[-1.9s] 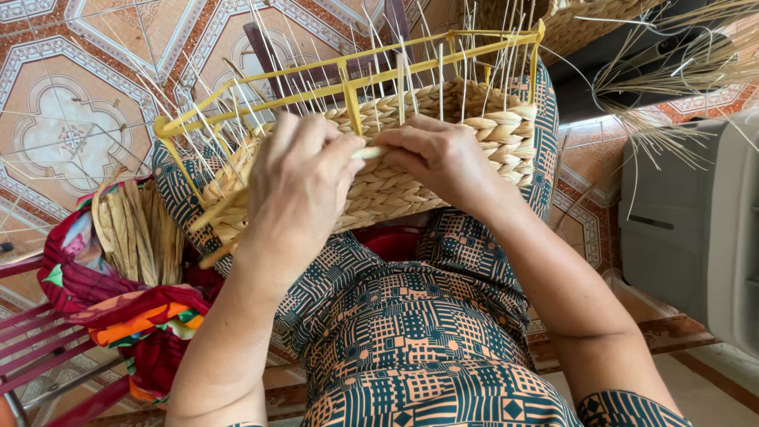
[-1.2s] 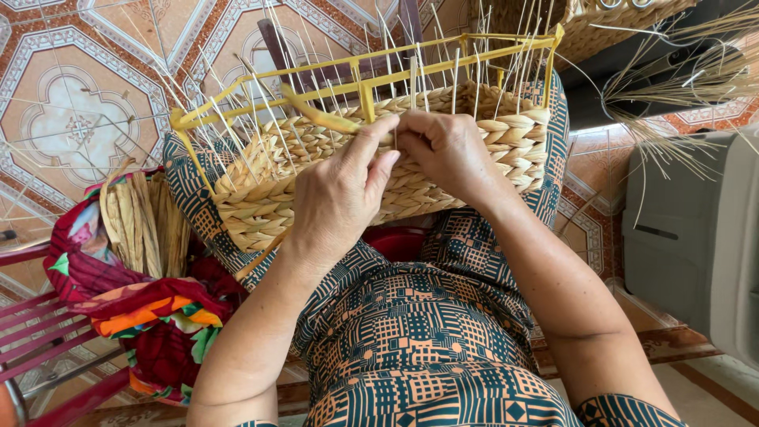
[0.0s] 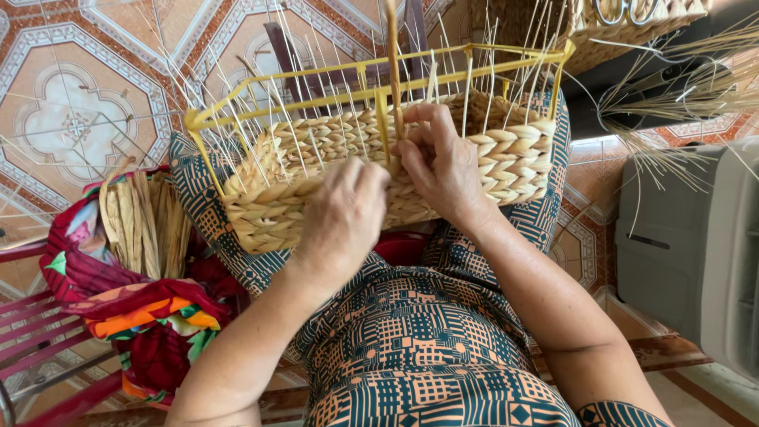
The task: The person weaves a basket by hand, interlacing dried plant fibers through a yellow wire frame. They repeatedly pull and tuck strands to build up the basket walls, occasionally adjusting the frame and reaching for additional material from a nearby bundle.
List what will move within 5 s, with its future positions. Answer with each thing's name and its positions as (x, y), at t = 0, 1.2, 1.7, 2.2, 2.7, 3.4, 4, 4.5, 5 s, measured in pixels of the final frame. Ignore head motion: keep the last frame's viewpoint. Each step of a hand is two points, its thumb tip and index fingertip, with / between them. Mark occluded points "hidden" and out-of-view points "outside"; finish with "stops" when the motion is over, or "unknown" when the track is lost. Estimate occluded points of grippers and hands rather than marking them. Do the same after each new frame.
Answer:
left hand: (384, 187)/(379, 174) (285, 194)/(294, 191) (368, 198)/(376, 160) (381, 160)/(377, 160) (350, 181)/(330, 155) (338, 169)/(332, 158) (379, 154)/(373, 152) (341, 181)/(336, 171) (278, 183)/(265, 183)
right hand: (406, 139)/(413, 117) (512, 133)/(506, 124) (424, 161)/(409, 144) (396, 150)/(399, 139) (385, 154)/(375, 149) (368, 168)/(362, 152) (381, 143)/(380, 141) (369, 153)/(357, 152) (383, 145)/(377, 140)

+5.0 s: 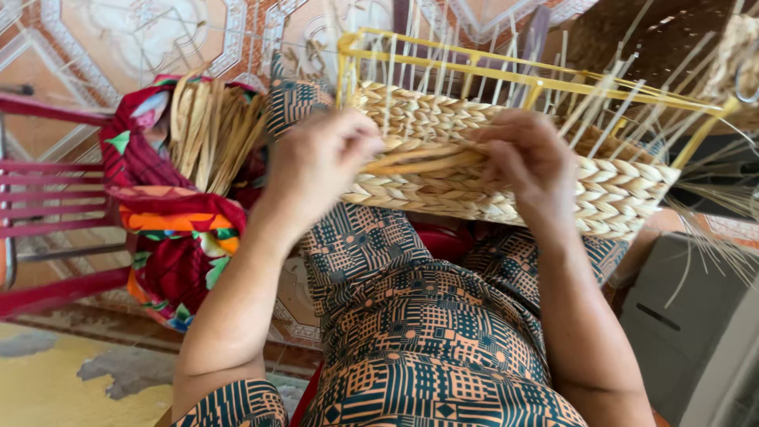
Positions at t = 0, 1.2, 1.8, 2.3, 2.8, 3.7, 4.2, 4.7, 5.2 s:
dried plant fiber strand: hidden hidden (315, 183) (319, 199) (293, 185) (310, 168) (310, 168) (287, 169) (293, 191)
left hand: (375, 141)/(363, 136) (343, 53)/outside (458, 158)/(456, 148) (464, 173)/(453, 162) (435, 162)/(432, 153) (462, 159)/(462, 143) (457, 164)/(453, 140) (435, 144)/(440, 127) (470, 139)/(455, 140)
right hand: (494, 141)/(491, 134) (522, 164)/(517, 147) (486, 162)/(497, 161) (476, 196)/(494, 168) (488, 166)/(489, 151) (479, 174)/(491, 174) (478, 134)/(488, 132) (462, 148)/(464, 133) (479, 130)/(480, 124)

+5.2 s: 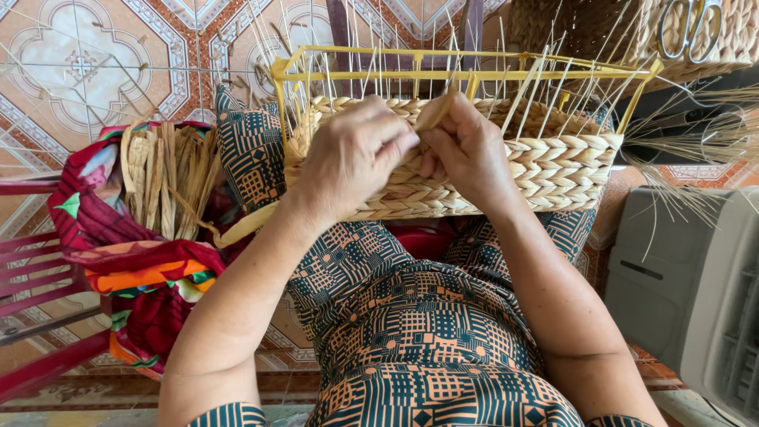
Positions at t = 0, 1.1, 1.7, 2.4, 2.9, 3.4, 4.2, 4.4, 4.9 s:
dried plant fiber strand: (251, 222) (236, 181) (320, 48) (196, 180) (168, 167) (211, 144) (289, 205) stops
dried plant fiber strand: hidden hidden hidden hidden hidden hidden hidden (125, 140) (82, 70)
left hand: (417, 140)/(403, 143) (354, 153)/(354, 146) (379, 116)/(375, 123) (352, 172)/(311, 158) (341, 139)/(308, 132) (368, 135)/(356, 145) (243, 152)/(239, 132) (154, 136)/(137, 131) (62, 67)/(71, 66)
right hand: (425, 129)/(425, 123) (387, 152)/(387, 138) (402, 127)/(401, 125) (382, 136)/(387, 126) (364, 143)/(367, 134) (383, 128)/(382, 121) (381, 141)/(380, 121) (432, 141)/(424, 133) (450, 149)/(438, 143)

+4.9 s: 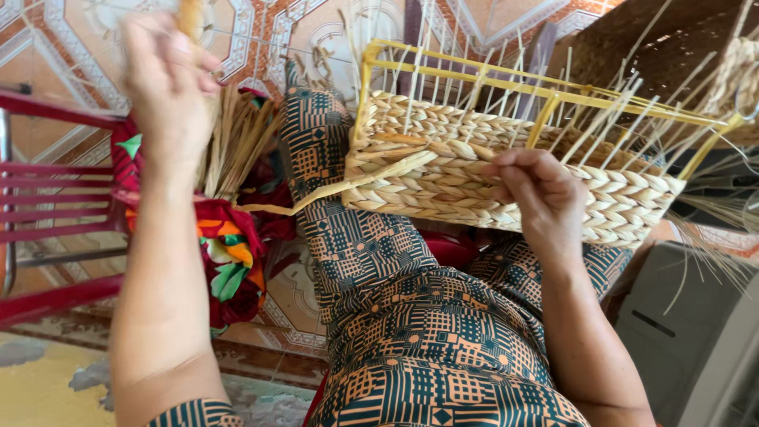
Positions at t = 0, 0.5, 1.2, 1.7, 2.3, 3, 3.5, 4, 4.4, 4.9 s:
dried plant fiber strand: (342, 186) (342, 186) (342, 186) (277, 222) (334, 78) hidden hidden hidden hidden hidden
dried plant fiber strand: (190, 24) (305, 163) (302, 171) (309, 173) (337, 174) (368, 176) (264, 143) (316, 64) (288, 69) (345, 172)
left hand: (174, 18)/(181, 18) (438, 170)/(447, 140) (422, 158)/(415, 142) (404, 184)/(417, 142) (407, 141)/(391, 138) (358, 141)/(350, 122) (377, 147)/(372, 128) (378, 130)/(388, 135) (385, 127)/(394, 126) (353, 163)/(334, 137)
right hand: (509, 166)/(499, 158) (440, 141)/(446, 136) (441, 183)/(452, 179) (438, 127)/(444, 124) (416, 137)/(423, 132) (412, 138)/(411, 133) (401, 147)/(397, 134) (400, 132)/(405, 119) (393, 127)/(391, 123) (388, 132)/(394, 123)

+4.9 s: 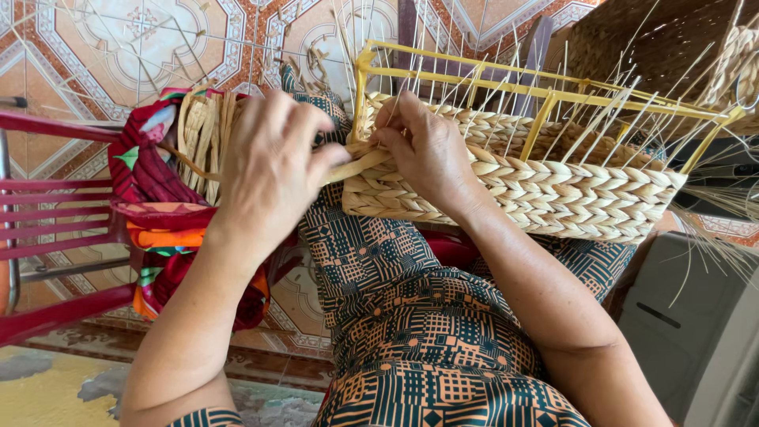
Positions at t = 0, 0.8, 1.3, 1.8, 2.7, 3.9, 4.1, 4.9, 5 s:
woven basket with yellow wire frame: (519, 148) (520, 149) (520, 148) (518, 148) (520, 148) (521, 159) (530, 161) (532, 186) (527, 181)
dried plant fiber strand: (338, 173) (231, 179) (301, 193) (335, 182) (324, 174) (328, 156) (328, 153) (618, 289) (619, 271)
left hand: (345, 164)/(324, 139) (349, 122)/(353, 108) (348, 117)/(374, 94) (300, 120)/(309, 112) (376, 56)/(367, 49) (353, 137)/(350, 140) (332, 94)/(345, 80) (345, 102)/(348, 67) (361, 141)/(363, 110)
right hand: (380, 131)/(386, 123) (377, 130)/(385, 107) (357, 140)/(363, 130) (390, 153)/(385, 139) (413, 166)/(402, 160) (344, 130)/(358, 124) (361, 127)/(368, 123) (716, 238)/(725, 255) (681, 223)/(691, 225)

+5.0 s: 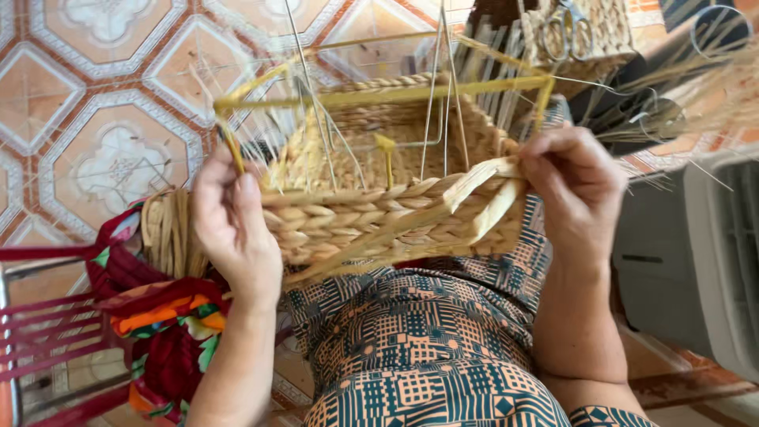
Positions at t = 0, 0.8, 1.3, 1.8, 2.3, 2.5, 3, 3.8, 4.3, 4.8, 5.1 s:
woven basket with yellow wire frame: (385, 166) (397, 161) (395, 164) (393, 163) (395, 164) (397, 164) stops
dried plant fiber strand: (492, 211) (451, 251) (447, 246) hidden hidden hidden hidden hidden hidden hidden hidden
left hand: (246, 180)/(239, 157) (406, 218)/(402, 205) (458, 176)/(469, 154) (493, 204)/(490, 163) (494, 243)/(461, 209) (472, 214)/(459, 202) (480, 183)/(463, 162) (417, 200)/(414, 182) (421, 217)/(433, 181) (451, 181)/(448, 168) (459, 170)/(450, 175)
right hand: (529, 157)/(531, 154) (523, 172)/(527, 145) (498, 162)/(505, 152) (493, 157)/(489, 149) (496, 151)/(504, 145) (519, 159)/(514, 142) (481, 158)/(490, 148) (474, 168)/(476, 156) (491, 167)/(487, 151) (472, 166)/(478, 153) (481, 158)/(477, 154)

